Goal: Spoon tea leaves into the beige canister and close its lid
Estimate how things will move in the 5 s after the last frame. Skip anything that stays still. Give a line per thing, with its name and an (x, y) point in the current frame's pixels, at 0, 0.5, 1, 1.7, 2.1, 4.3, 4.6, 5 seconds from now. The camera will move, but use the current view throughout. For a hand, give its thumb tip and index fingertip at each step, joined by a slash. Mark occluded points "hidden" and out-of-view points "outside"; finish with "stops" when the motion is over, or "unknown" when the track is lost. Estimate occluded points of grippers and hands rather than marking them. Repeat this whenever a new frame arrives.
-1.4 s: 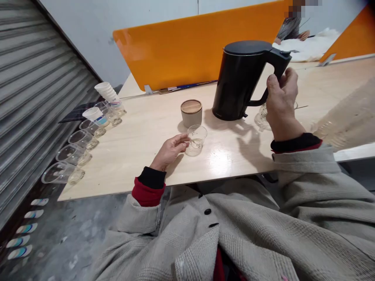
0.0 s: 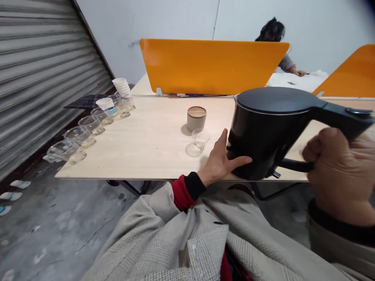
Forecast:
black electric kettle: (271, 134) (254, 153) (238, 155) (230, 152) (229, 150) (230, 95) (233, 95) (235, 92)
left hand: (254, 159)/(231, 128) (262, 172)/(240, 147) (251, 167)/(234, 148) (241, 160)/(231, 146) (240, 158)/(230, 145) (182, 152)/(180, 144) stops

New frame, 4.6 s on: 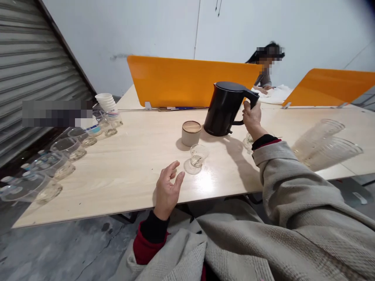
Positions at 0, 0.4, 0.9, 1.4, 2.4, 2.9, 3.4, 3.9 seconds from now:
stack of clear plastic cups: (331, 155) (331, 155) (331, 155) (331, 155) (331, 155) (331, 155) (321, 157) (312, 158)
right hand: (245, 96)/(245, 101) (239, 115)/(254, 104) (250, 146)/(254, 138) (243, 146)/(249, 138) (274, 158)/(296, 151) (265, 162)/(280, 153) unknown

